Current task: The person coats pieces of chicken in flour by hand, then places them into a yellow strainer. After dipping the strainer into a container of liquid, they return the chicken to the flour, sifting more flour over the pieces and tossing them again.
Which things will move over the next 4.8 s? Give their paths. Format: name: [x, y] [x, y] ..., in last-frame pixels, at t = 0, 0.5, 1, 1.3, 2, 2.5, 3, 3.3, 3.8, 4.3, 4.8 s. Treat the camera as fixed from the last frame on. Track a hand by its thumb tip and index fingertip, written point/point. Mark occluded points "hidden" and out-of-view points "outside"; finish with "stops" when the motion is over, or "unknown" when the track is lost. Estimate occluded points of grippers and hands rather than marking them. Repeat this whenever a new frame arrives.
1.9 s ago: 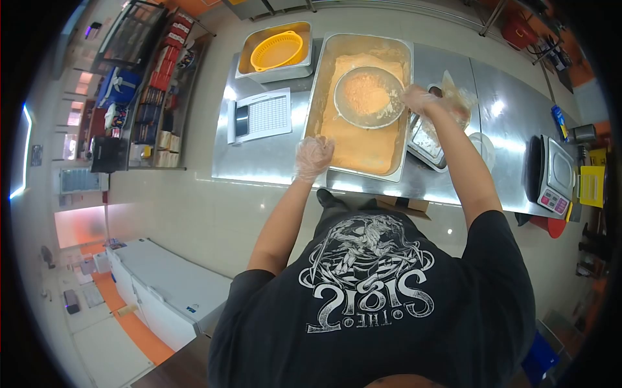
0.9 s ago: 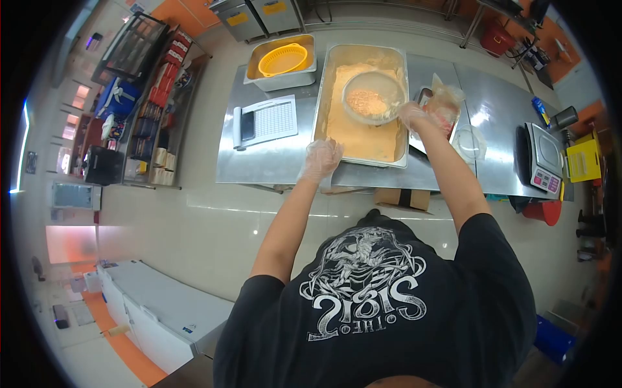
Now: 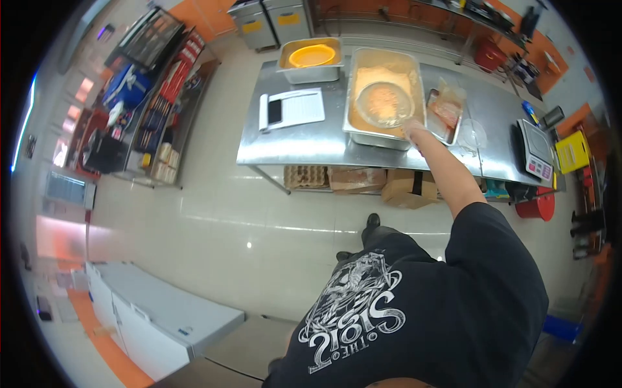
metal sieve with red handle: [385, 105] [450, 103] [443, 108] stops
flour-coated chicken pieces: hidden hidden hidden hidden [369, 102] [385, 110] [377, 121] [373, 113] [379, 120] [376, 110] [381, 118]
left hand: [304, 314]/[305, 312] [312, 264]/[314, 269] [332, 148]/[328, 155] [364, 112]/[358, 116] [373, 91]/[369, 99] [385, 98]/[373, 105] [373, 105]/[366, 109] [367, 115]/[366, 114] [383, 131]/[372, 134] [368, 125]/[366, 125] [382, 107]/[373, 110]
right hand: [403, 128]/[406, 130] [448, 143]/[445, 138] [445, 126]/[445, 133] [445, 92]/[446, 99] [371, 120]/[370, 109] [389, 107]/[396, 119] [380, 112]/[385, 114] [373, 114]/[373, 110] [380, 120]/[388, 128] [389, 109]/[391, 105] [386, 108]/[390, 114]

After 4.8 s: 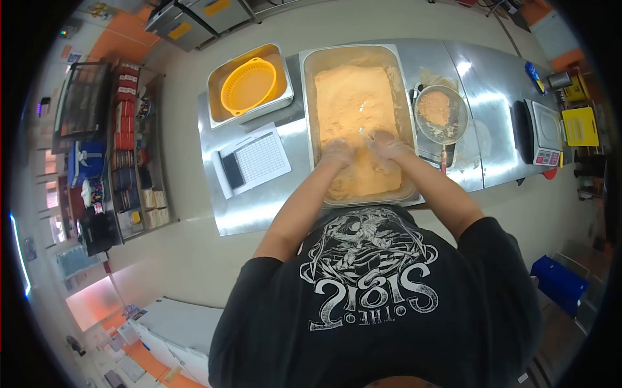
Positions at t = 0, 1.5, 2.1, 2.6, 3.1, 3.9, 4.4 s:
flour-coated chicken pieces: [360, 160] [360, 164] [356, 139] [349, 162] [353, 156] [358, 141] [361, 139]
left hand: [358, 148]/[347, 148] [352, 157]/[340, 155] [357, 146]/[343, 142] [353, 129]/[339, 126] [355, 158]/[348, 150] [352, 145]/[344, 140] [352, 154]/[340, 136]
right hand: [363, 147]/[370, 146] [368, 153]/[377, 162] [358, 127]/[368, 119] [352, 140]/[357, 138] [352, 143]/[363, 148] [366, 140]/[374, 126] [363, 138]/[370, 131]

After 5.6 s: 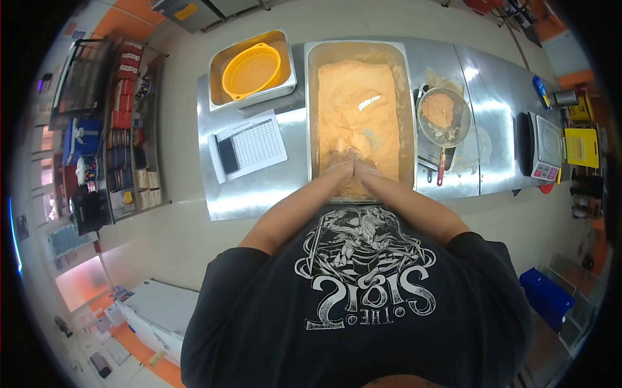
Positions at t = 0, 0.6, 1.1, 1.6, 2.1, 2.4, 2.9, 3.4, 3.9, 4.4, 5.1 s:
flour-coated chicken pieces: [350, 150] [356, 134] [360, 169] [354, 163] [361, 161] [361, 166] [356, 163] [360, 155] [357, 167] [365, 164] [361, 163]
left hand: [355, 157]/[346, 154] [360, 153]/[349, 147] [352, 163]/[347, 158] [349, 151]/[341, 164] [366, 146]/[353, 150] [362, 140]/[349, 139] [351, 151]/[348, 162] [356, 134]/[345, 136] [353, 160]/[345, 162] [366, 147]/[350, 154] [346, 167]/[342, 162]
right hand: [352, 157]/[360, 163] [358, 111]/[369, 109] [364, 151]/[372, 148] [352, 155]/[365, 157] [364, 144]/[368, 134] [368, 141]/[375, 144] [355, 153]/[361, 161] [358, 155]/[363, 141] [364, 158]/[372, 163] [374, 137]/[385, 128] [370, 153]/[379, 152]

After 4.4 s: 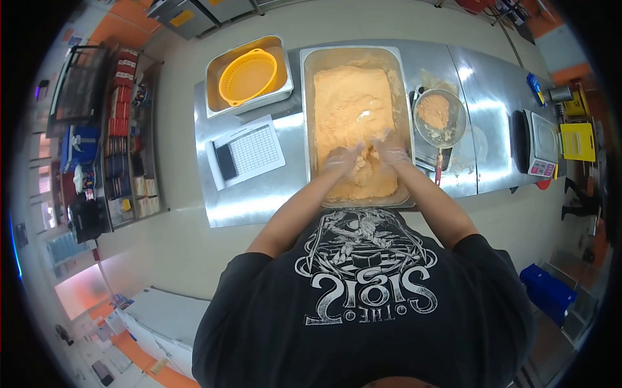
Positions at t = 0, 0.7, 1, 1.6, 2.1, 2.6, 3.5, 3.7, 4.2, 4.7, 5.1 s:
flour-coated chicken pieces: [363, 167] [359, 166] [351, 165] [349, 145] [347, 169] [349, 171] [348, 175] [359, 172] [353, 171] [359, 158] [346, 161]
left hand: [364, 150]/[348, 158] [344, 171]/[340, 166] [355, 165]/[348, 169] [355, 173]/[345, 170] [354, 144]/[348, 133] [350, 152]/[340, 158] [343, 149]/[338, 143] [348, 163]/[347, 158] [354, 156]/[351, 162] [352, 164]/[344, 163] [349, 132]/[337, 132]
right hand: [371, 140]/[382, 131] [368, 156]/[376, 155] [352, 159]/[362, 171] [365, 136]/[376, 136] [361, 168]/[366, 163] [355, 154]/[365, 163] [351, 157]/[349, 154] [371, 150]/[377, 154] [348, 152]/[357, 168] [364, 138]/[378, 136] [355, 139]/[358, 127]

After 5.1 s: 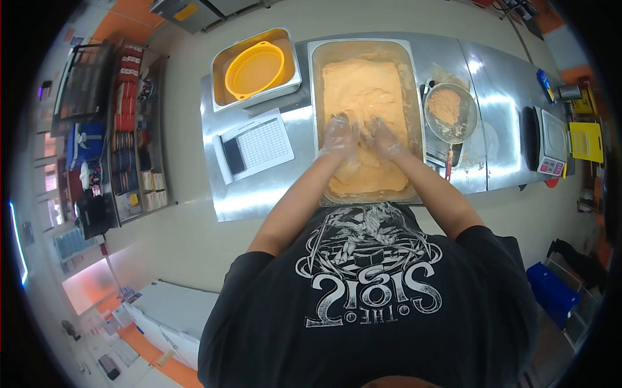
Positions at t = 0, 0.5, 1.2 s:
flour-coated chicken pieces: [356, 155] [363, 162] [364, 144]
left hand: [359, 126]/[347, 125] [359, 161]/[354, 149] [365, 156]/[351, 148]
right hand: [365, 133]/[368, 121] [374, 154]/[379, 162] [372, 127]/[378, 125]

